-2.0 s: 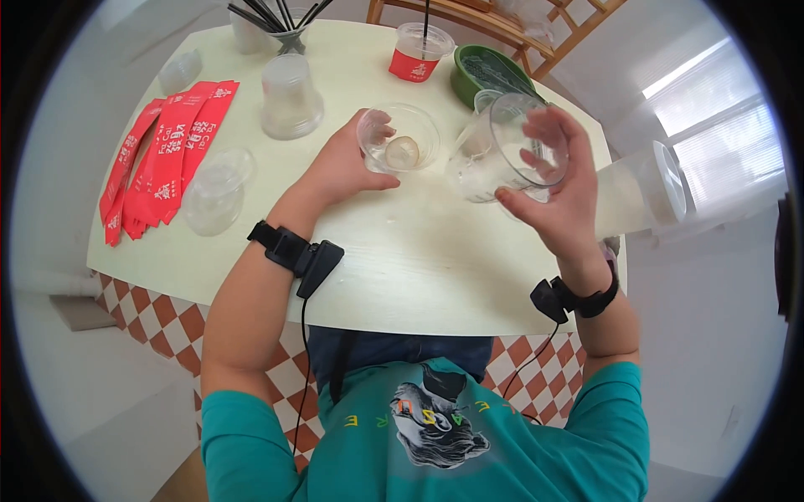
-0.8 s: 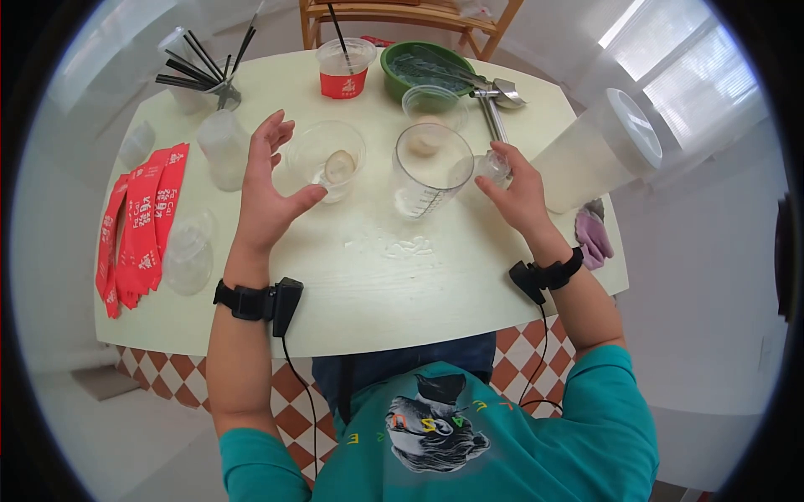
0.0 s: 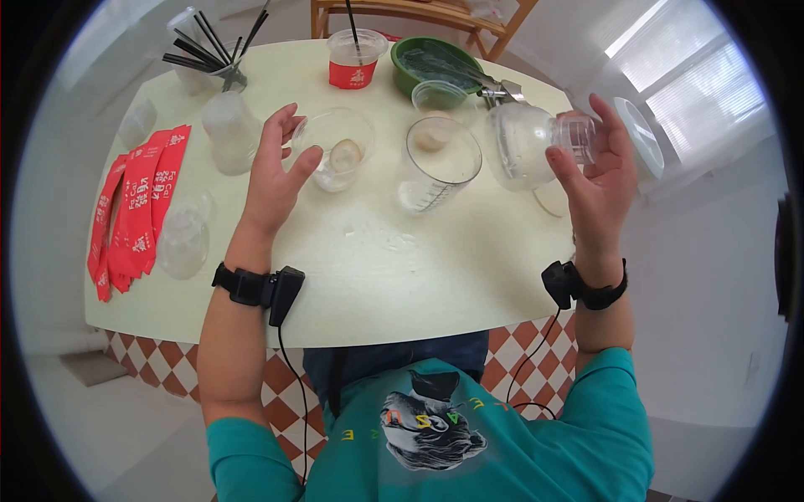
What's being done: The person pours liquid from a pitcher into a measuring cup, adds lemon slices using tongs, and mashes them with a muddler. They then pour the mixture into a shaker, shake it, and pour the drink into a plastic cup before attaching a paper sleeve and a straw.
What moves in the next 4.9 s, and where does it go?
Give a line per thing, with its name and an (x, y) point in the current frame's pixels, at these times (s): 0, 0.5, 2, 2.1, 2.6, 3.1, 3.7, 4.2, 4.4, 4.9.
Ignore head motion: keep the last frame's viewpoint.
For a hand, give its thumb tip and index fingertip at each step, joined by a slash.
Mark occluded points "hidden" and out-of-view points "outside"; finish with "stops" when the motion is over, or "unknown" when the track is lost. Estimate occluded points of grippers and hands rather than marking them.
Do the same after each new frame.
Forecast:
clear graduated shaker cup: (438, 166) (438, 166) (505, 131) stops
clear domed shaker lid: (538, 144) (457, 131) (529, 103) stops
clear plastic cup lid: (185, 222) (185, 222) (185, 222) (185, 222) (185, 222) (185, 222) (201, 214) (357, 128) (363, 131) (355, 133)
left hand: (317, 146)/(294, 108) (320, 147)/(299, 111) (330, 155)/(302, 114) (330, 155)/(301, 114) (279, 128)/(269, 114) (220, 132)/(214, 135) (221, 214)/(179, 190) (359, 163)/(327, 89) (373, 166)/(349, 95) (369, 171)/(353, 106)
right hand: (542, 144)/(579, 100) (444, 139)/(464, 83) (500, 126)/(561, 82) (494, 131)/(548, 87) (377, 141)/(379, 134) (387, 142)/(390, 144) (414, 134)/(422, 132) (441, 116)/(446, 117) (459, 107)/(462, 107) (442, 112)/(445, 112)

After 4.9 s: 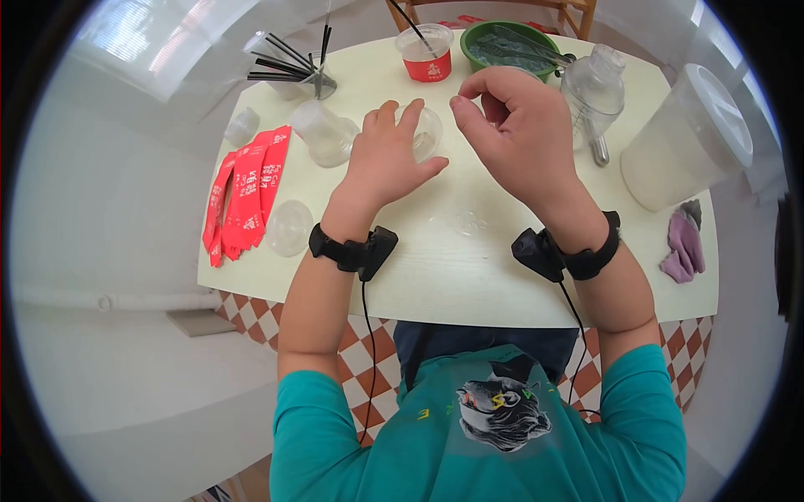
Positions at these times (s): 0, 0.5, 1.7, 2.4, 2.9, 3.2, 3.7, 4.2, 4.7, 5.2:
black straw: hidden hidden (368, 66) (395, 93) (402, 119) (401, 122) (393, 123) stops
red paper cup sleeve: hidden hidden hidden hidden hidden hidden hidden (232, 189) (209, 146) (298, 68)
left hand: (438, 161)/(416, 103) (437, 177)/(415, 96) (311, 13)/(305, 20) (368, 40)/(353, 46) (382, 89)/(369, 92) (381, 97)/(369, 94) (256, 157)/(236, 156) (263, 182)/(231, 169) (213, 148)/(188, 144) (231, 72)/(286, 11)
right hand: (460, 106)/(469, 103) (442, 146)/(443, 143) (457, 119)/(464, 100) (455, 120)/(461, 102) (449, 126)/(458, 107) (448, 128)/(456, 110) (443, 130)/(449, 110) (439, 135)/(448, 116) (435, 143)/(441, 117) (417, 180)/(396, 104)

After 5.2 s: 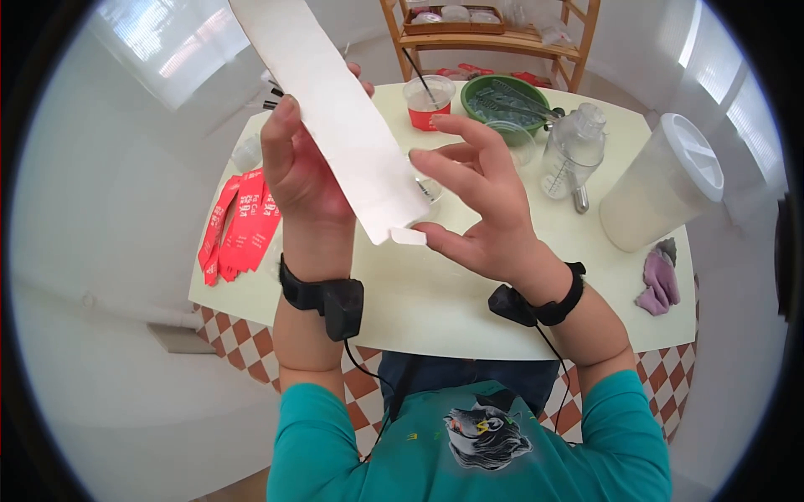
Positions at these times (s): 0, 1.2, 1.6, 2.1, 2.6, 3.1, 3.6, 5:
clear plastic cup with lemon slice: (427, 188) (427, 188) (427, 188) (427, 188) (427, 188) (410, 189) (440, 152) (424, 183)
clear plastic cup lid: hidden hidden hidden hidden hidden (413, 180) (450, 137) (427, 169)
black straw: (425, 190) (425, 190) (425, 190) (425, 190) (425, 190) (394, 165) (424, 109) (405, 147)
red paper cup sleeve: (333, 113) (454, 153) (467, 171) (464, 166) (399, 126) (328, 141) (386, 159) (431, 217)
left hand: (278, 105)/(328, 58) (446, 124)/(443, 137) (469, 134)/(466, 157) (474, 138)/(470, 148) (369, 114)/(374, 117) (319, 134)/(320, 138) (375, 162)/(374, 161) (426, 233)/(437, 182)
right hand: (420, 221)/(412, 156) (508, 138)/(505, 137) (482, 170)/(490, 164) (481, 166)/(484, 146) (504, 135)/(508, 103) (416, 220)/(423, 154) (443, 180)/(460, 127) (432, 202)/(438, 153)

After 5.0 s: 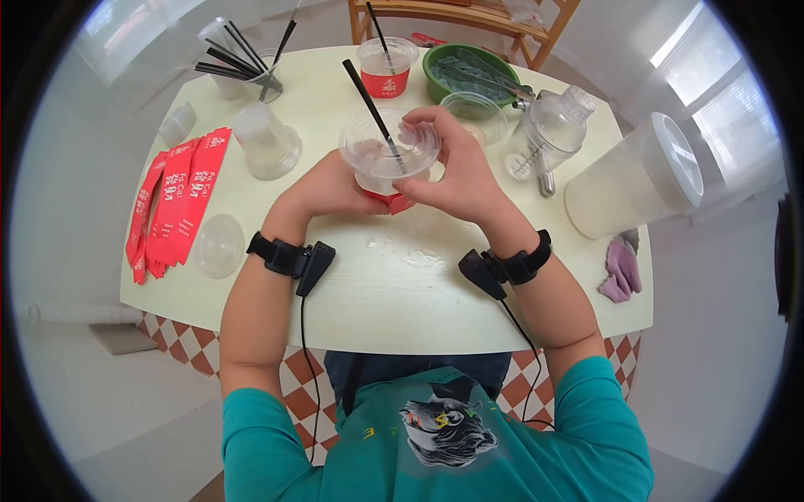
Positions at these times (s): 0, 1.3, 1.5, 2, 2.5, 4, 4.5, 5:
clear plastic cup with lemon slice: (389, 161) (389, 152) (384, 154) (347, 118) (332, 98) (328, 82) (324, 76) (324, 76)
clear plastic cup lid: (389, 143) (390, 134) (384, 140) (346, 107) (330, 85) (325, 69) stops
black straw: (374, 115) (378, 112) (373, 120) (336, 96) (317, 74) (317, 59) stops
red paper cup sleeve: (389, 198) (388, 172) (380, 174) (352, 135) (343, 111) (339, 105) (354, 123) (130, 154)
left hand: (385, 217)/(398, 158) (387, 179)/(375, 113) (377, 178)/(369, 120) (354, 141)/(325, 105) (344, 111)/(304, 83) (331, 113)/(302, 95) (333, 129)/(329, 127) (115, 144)/(115, 147)
right hand: (398, 184)/(407, 125) (418, 129)/(426, 111) (405, 140)/(423, 119) (380, 174)/(406, 123) (379, 189)/(383, 150) (372, 213)/(371, 173) (369, 223)/(367, 189) (362, 238)/(360, 206)

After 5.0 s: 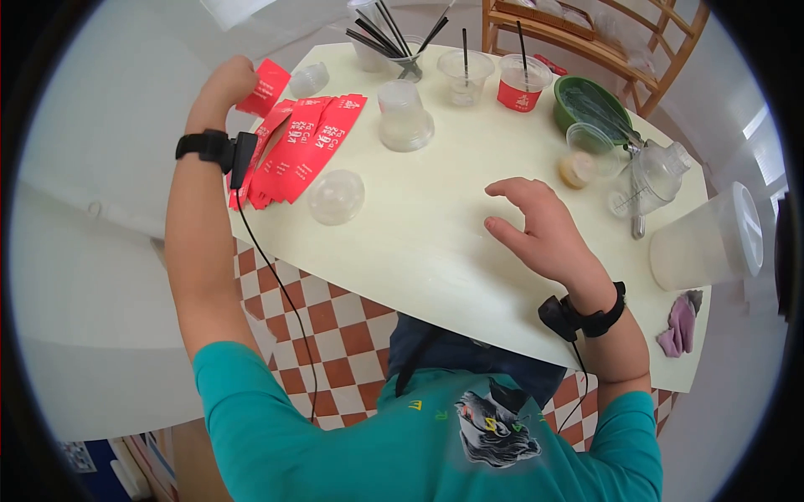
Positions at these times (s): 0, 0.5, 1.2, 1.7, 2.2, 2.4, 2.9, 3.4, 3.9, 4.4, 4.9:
red paper cup sleeve: (263, 89) (275, 115) (267, 117) stops
red paper cup sleeve: (299, 148) (299, 148) (306, 138) (313, 107) (544, 190) (553, 188) (627, 161) (652, 129) (636, 215) (609, 199) (606, 202)
left hand: (249, 75)/(247, 78) (280, 116)/(271, 115) (324, 148)/(313, 135) (312, 108)/(301, 103) (497, 209)/(493, 199) (510, 208)/(506, 199) (467, 133)/(466, 96) (492, 81)/(558, 83) (592, 121)/(594, 135) (604, 166)/(589, 176) (604, 163)/(592, 173)
right hand: (493, 222)/(495, 195) (490, 221)/(492, 194) (484, 229)/(486, 200) (499, 224)/(502, 191) (639, 159)/(614, 143) (642, 158)/(624, 144) (704, 166)/(698, 141) (743, 183)/(745, 164) (705, 161)/(696, 164) (631, 181)/(629, 180) (617, 188)/(626, 194)

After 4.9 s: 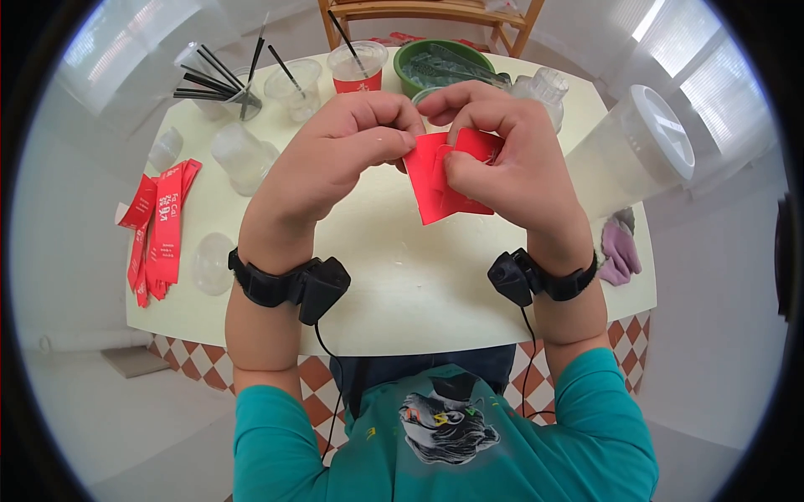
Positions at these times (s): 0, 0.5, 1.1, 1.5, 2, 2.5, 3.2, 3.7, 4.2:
clear plastic cup with lemon slice: (297, 92) (297, 92) (297, 92) (297, 92) (297, 92) (289, 83) (292, 72) (244, 71) (262, 138)
clear plastic cup lid: (293, 79) (293, 79) (293, 79) (293, 79) (293, 79) (285, 72) (271, 55) (251, 32) (259, 120)
black straw: (286, 72) (286, 72) (286, 72) (286, 72) (286, 72) (287, 63) (283, 59) (257, 8) (258, 79)
red paper cup sleeve: (447, 177) (440, 176) (402, 152) (384, 168) (308, 146) (202, 145) (221, 141) (270, 140) (263, 159)
left hand: (419, 134)/(412, 152) (416, 135)/(413, 143) (387, 164)/(374, 91) (412, 211)/(380, 117) (336, 172)/(289, 110) (228, 146)/(172, 131) (251, 149)/(179, 124) (300, 163)/(228, 110) (302, 170)/(228, 110)
right hand: (452, 156)/(474, 155) (438, 164)/(446, 158) (410, 164)/(419, 143) (382, 178)/(384, 149) (360, 130)/(370, 84) (278, 113)/(299, 73) (278, 104)/(294, 78) (241, 71)/(262, 22) (278, 176)/(262, 112)

